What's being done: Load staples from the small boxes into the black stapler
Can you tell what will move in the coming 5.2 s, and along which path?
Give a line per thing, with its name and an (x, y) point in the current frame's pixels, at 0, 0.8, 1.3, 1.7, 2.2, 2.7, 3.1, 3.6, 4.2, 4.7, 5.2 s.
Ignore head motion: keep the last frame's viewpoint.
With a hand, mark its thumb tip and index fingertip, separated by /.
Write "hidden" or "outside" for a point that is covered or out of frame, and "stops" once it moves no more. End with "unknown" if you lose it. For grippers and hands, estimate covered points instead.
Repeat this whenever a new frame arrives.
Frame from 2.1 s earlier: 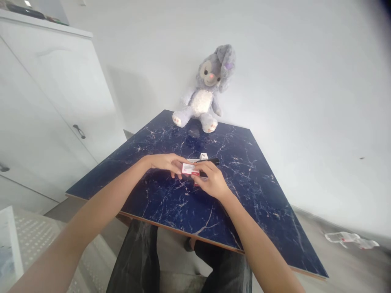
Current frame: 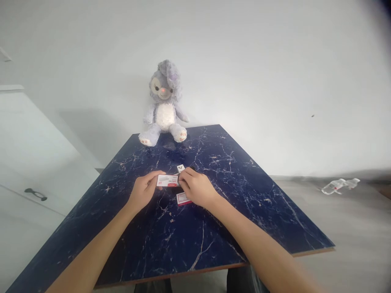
red and white staple box: (167, 181) (160, 175) (160, 177) (159, 175) (162, 181) (161, 175) (160, 178) (161, 179) (158, 185) (156, 203) (156, 203)
left hand: (157, 176)/(164, 174) (153, 172)/(158, 170) (154, 172)/(160, 171) (151, 172)/(157, 169) (160, 174)/(165, 174) (155, 173)/(161, 172) (157, 174)/(163, 172) (158, 174)/(165, 172) (156, 172)/(161, 172) (150, 168)/(156, 164) (147, 176)/(152, 173)
right hand: (182, 180)/(180, 182) (192, 169)/(187, 167) (192, 168)/(190, 167) (188, 169)/(185, 169) (174, 186)/(172, 182) (185, 172)/(183, 174) (179, 173)/(179, 179) (178, 173)/(179, 180) (176, 183)/(179, 181) (224, 153)/(227, 154) (212, 162)/(217, 158)

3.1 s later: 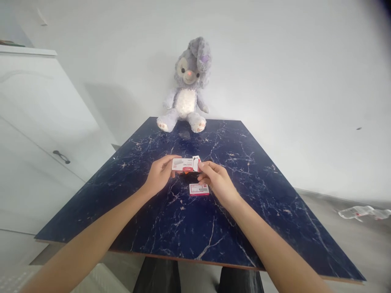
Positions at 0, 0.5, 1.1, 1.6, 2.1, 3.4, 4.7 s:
black stapler with orange button: (192, 175) (192, 175) (192, 175) (192, 175) (192, 175) (201, 168) (199, 170)
red and white staple box: (183, 164) (185, 165) (180, 171) (180, 189) stops
left hand: (175, 160)/(181, 159) (177, 160)/(182, 159) (174, 158)/(178, 159) (168, 152)/(173, 150) (163, 160)/(168, 158) (182, 170)/(182, 166) (181, 171)/(184, 158)
right hand: (200, 163)/(197, 170) (199, 163)/(197, 170) (196, 172)/(197, 171) (247, 151)/(250, 153) (231, 159)/(237, 155) (215, 163)/(211, 159) (231, 154)/(237, 157)

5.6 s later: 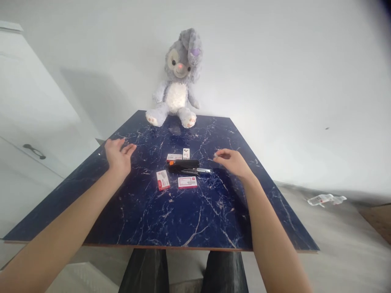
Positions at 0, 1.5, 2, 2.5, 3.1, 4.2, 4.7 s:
left hand: (119, 142)/(114, 138) (174, 170)/(177, 159) (174, 170)/(179, 160) (174, 170)/(179, 159) (174, 174)/(176, 155) (176, 168)/(179, 157) (174, 165)/(174, 159)
right hand: (215, 157)/(216, 156) (205, 171)/(201, 170) (206, 168)/(205, 166) (205, 173)/(203, 171) (205, 168)/(206, 154) (200, 162)/(202, 147) (224, 144)/(210, 144)

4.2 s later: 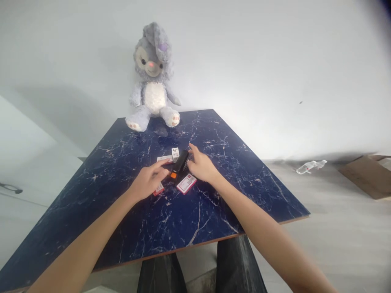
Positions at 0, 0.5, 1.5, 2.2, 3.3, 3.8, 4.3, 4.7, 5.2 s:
red and white staple box: (158, 190) (158, 190) (158, 190) hidden (155, 191) (171, 179) (170, 188) stops
red and white staple box: (186, 184) (186, 184) (186, 184) (186, 184) (195, 185) (197, 171) (180, 159) (176, 174) (176, 174)
red and white staple box: (164, 160) (167, 162) (169, 173) (174, 180) (171, 189) stops
left hand: (166, 170)/(168, 159) (164, 168)/(164, 162) (169, 181)/(172, 168) (176, 188)/(177, 175) (163, 199)/(162, 169) (176, 187)/(174, 160) (165, 167)/(166, 157) (157, 164)/(159, 168) (168, 162)/(172, 154)
right hand: (190, 159)/(189, 144) (208, 136)/(195, 139) (196, 145)/(194, 141) (191, 148)/(187, 150) (198, 189)/(195, 177) (198, 182)/(197, 170) (182, 168)/(179, 155) (178, 180)/(174, 169) (202, 143)/(201, 137)

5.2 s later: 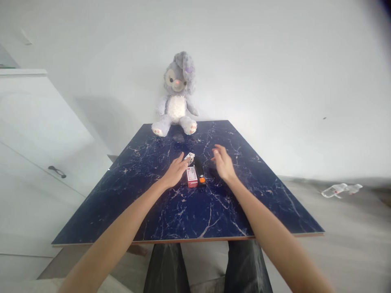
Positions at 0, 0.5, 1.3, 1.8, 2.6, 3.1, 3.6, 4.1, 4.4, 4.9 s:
black stapler with orange button: (200, 172) (199, 169) (198, 171) (197, 169) (199, 169) (198, 170) (202, 170) (201, 170) (206, 166) (248, 155)
red and white staple box: (192, 174) (190, 171) (191, 173) (191, 173) (191, 173) (191, 174) (191, 174) (194, 180) (199, 175) (241, 159)
small white box with black picture: (189, 158) (188, 160) (181, 166) (179, 164) (185, 166) (188, 163) (191, 162) (192, 168) (197, 164) (238, 151)
left hand: (186, 163)/(189, 157) (192, 185)/(188, 159) (172, 164)/(178, 161) (173, 167)/(180, 161) (179, 169)/(184, 164) (185, 175)/(189, 164) (193, 188)/(191, 162) (197, 192)/(192, 159) (203, 188)/(199, 156) (243, 174)/(238, 145)
right hand: (218, 150)/(216, 145) (204, 160)/(201, 154) (207, 156)/(200, 163) (203, 159)/(200, 166) (200, 173)/(199, 160) (201, 172)/(199, 162) (202, 175)/(202, 164) (202, 176)/(203, 164) (208, 172)/(209, 164) (243, 162)/(248, 155)

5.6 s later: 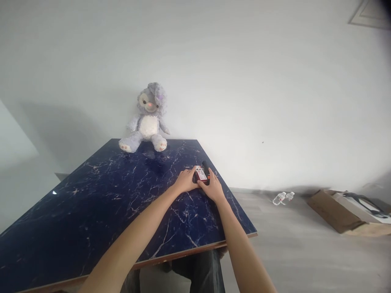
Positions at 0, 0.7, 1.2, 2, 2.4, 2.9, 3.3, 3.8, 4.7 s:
black stapler with orange button: (206, 170) (207, 171) (206, 168) (205, 172) (205, 172) (206, 172) (205, 170) (196, 171) (116, 176)
red and white staple box: (202, 175) (203, 175) (201, 174) (200, 177) (200, 177) (200, 177) (200, 177) (189, 179) (104, 180)
small white box with black picture: (199, 169) (199, 170) (197, 168) (197, 170) (197, 170) (197, 170) (197, 170) (188, 170) (113, 172)
left hand: (203, 185)/(198, 166) (198, 183)/(201, 175) (196, 183)/(200, 176) (188, 200)/(192, 196) (172, 223)/(179, 213) (152, 216)/(156, 212) (160, 209)/(164, 206) (134, 190)/(132, 183) (99, 184)/(102, 183)
right hand: (200, 181)/(209, 168) (205, 178)/(210, 170) (207, 176)/(209, 172) (213, 178)/(212, 179) (214, 178)/(212, 180) (211, 176)/(212, 173) (207, 176)/(208, 173) (197, 178)/(199, 174) (110, 186)/(115, 180)

